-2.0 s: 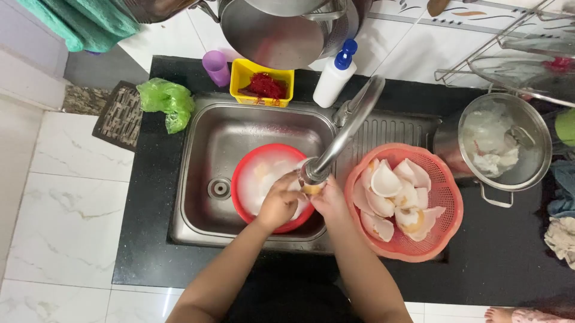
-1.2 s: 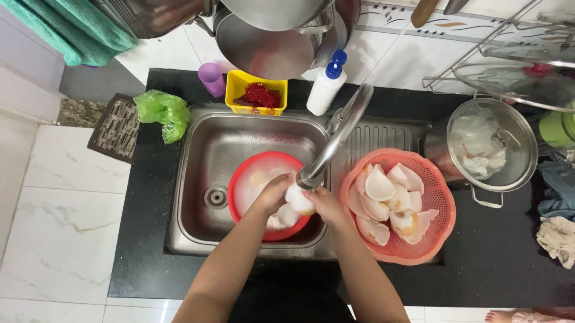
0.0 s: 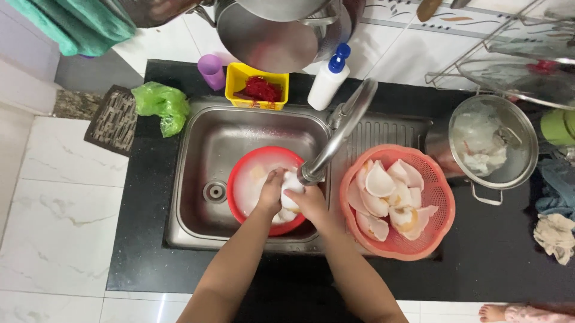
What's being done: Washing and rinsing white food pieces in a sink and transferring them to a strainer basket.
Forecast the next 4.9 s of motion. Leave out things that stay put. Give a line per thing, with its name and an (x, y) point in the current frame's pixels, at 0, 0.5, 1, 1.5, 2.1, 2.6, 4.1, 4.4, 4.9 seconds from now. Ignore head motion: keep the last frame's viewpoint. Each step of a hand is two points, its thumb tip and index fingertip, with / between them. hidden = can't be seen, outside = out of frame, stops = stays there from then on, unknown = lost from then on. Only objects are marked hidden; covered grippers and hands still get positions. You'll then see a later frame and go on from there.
white coconut flesh piece with brown patch: (291, 191) (359, 201) (388, 220) (396, 223) stops
left hand: (280, 170)/(284, 170) (270, 197)/(267, 193) (294, 184)/(298, 171) (295, 181)/(296, 183) (288, 180)/(286, 178) (301, 188)/(296, 177) (297, 185)/(297, 177) (293, 181)/(293, 176) (274, 181)/(273, 185)
right hand: (281, 190)/(292, 179) (383, 194)/(381, 189) (378, 218)/(382, 226) (316, 237)/(312, 227) (282, 183)/(286, 171) (303, 186)/(304, 180) (311, 180)/(317, 172) (310, 177)/(315, 173) (314, 181)/(318, 167)

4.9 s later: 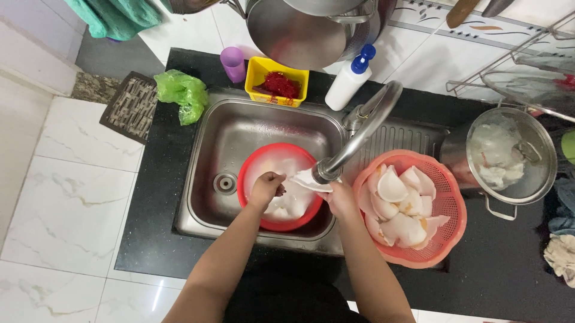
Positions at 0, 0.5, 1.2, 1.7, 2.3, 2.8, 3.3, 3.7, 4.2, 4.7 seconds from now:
large curled white coconut flesh piece: (310, 182) (313, 189) (312, 179) (310, 188) (308, 193) (312, 196) (311, 193) (310, 191) (314, 193) (310, 193)
left hand: (284, 176)/(283, 181) (321, 185)/(316, 171) (322, 182)/(315, 163) (308, 168)/(314, 161) (309, 172)/(309, 182) (318, 186)/(319, 181) (316, 177)/(320, 171) (315, 183)/(313, 182) (319, 183)/(318, 182) (310, 175)/(311, 173)
right hand: (325, 180)/(329, 166) (313, 183)/(315, 177) (323, 180)/(317, 180) (312, 181)/(311, 183) (309, 177)/(313, 178) (320, 167)/(320, 164) (318, 166)/(313, 169) (315, 169)/(314, 168) (334, 170)/(327, 172) (318, 182)/(319, 186)

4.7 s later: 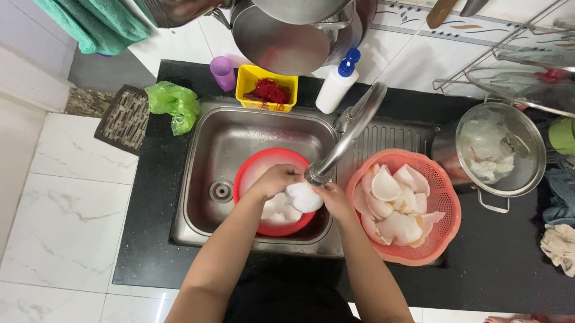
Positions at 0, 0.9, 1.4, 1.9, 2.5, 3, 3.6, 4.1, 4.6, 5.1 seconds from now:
large curled white coconut flesh piece: (305, 196) (308, 199) (303, 190) (305, 187) (311, 195) (304, 190) (306, 188) (307, 190) (309, 196) (351, 191)
left hand: (303, 179)/(305, 177) (314, 191)/(310, 178) (294, 169)/(296, 165) (315, 196)/(304, 167) (314, 186)/(311, 179) (296, 186)/(303, 174) (297, 183)/(305, 174) (305, 185)/(309, 177) (296, 195)/(297, 188) (264, 206)/(270, 203)
right hand: (312, 186)/(313, 190) (323, 181)/(314, 186) (307, 184)/(304, 182) (310, 179)/(304, 182) (313, 186)/(319, 193) (308, 183)/(306, 185) (322, 193)/(320, 190) (317, 195)/(314, 187) (318, 199)/(315, 185) (366, 192)/(365, 196)

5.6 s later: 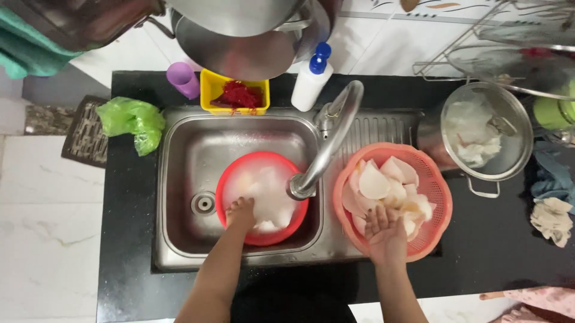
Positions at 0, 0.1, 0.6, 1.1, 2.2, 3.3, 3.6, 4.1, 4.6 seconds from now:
broad white coconut flesh piece: hidden hidden (261, 193) (286, 212) (298, 201) (294, 202) (295, 200) (291, 194) (292, 189)
left hand: (248, 216)/(249, 201) (250, 216)/(251, 205) (256, 204)/(254, 194) (286, 209)/(288, 202) (292, 187)/(293, 177) (286, 187)/(287, 182) (289, 200)/(282, 176) (287, 189)/(284, 178) (295, 189)/(287, 182)
right hand: (402, 216)/(388, 211) (375, 214)/(368, 213) (301, 221)/(297, 215) (292, 191)/(287, 193) (300, 183)/(297, 189) (302, 198)/(304, 189) (299, 194)/(302, 188) (293, 186)/(293, 185) (300, 198)/(297, 192)

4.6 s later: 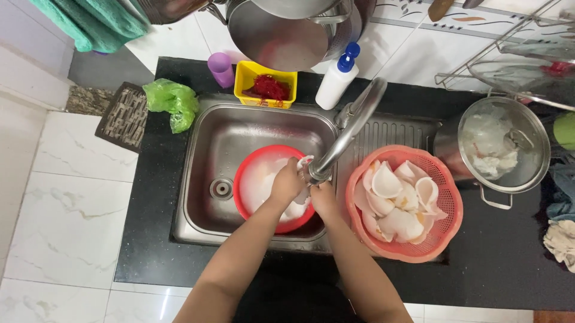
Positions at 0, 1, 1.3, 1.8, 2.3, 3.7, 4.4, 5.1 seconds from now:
broad white coconut flesh piece: (305, 175) (305, 169) (300, 179) (309, 189) (301, 188) (299, 178) (335, 185) (400, 224)
left hand: (308, 173)/(301, 168) (316, 189)/(318, 184) (293, 183)/(279, 170) (311, 173)/(308, 171) (309, 189)/(307, 181) (298, 173)/(298, 175) (280, 213)/(285, 206) (294, 195)/(291, 191)
right hand: (311, 185)/(309, 181) (314, 171)/(307, 165) (306, 177)/(302, 175) (319, 177)/(314, 172) (307, 178)/(306, 177) (309, 183)/(313, 177) (333, 184)/(340, 183) (323, 200)/(331, 186)

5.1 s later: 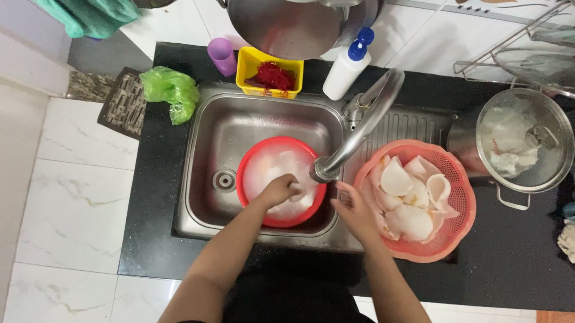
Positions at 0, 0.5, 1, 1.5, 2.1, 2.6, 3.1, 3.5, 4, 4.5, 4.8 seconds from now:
thin white coconut flesh piece: (297, 189) (315, 190) (314, 187) (309, 186) (306, 182) (311, 180) (309, 186) (307, 187) (319, 180) (410, 205) (407, 202)
left hand: (300, 190)/(297, 186) (315, 180)/(315, 163) (314, 187)/(312, 162) (302, 174)/(309, 158) (310, 172)/(315, 163) (313, 167)/(320, 159) (309, 177)/(311, 175) (308, 175)/(311, 174) (307, 186)/(305, 185) (280, 201)/(292, 192) (281, 196)/(286, 199)
right hand: (330, 198)/(338, 182) (314, 174)/(310, 176) (314, 173)/(312, 173) (308, 177)/(307, 172) (307, 172)/(316, 163) (301, 194)/(302, 189) (318, 179)/(318, 181) (300, 177)/(319, 165) (334, 181)/(330, 174) (426, 205)/(446, 196) (387, 204)/(398, 196)

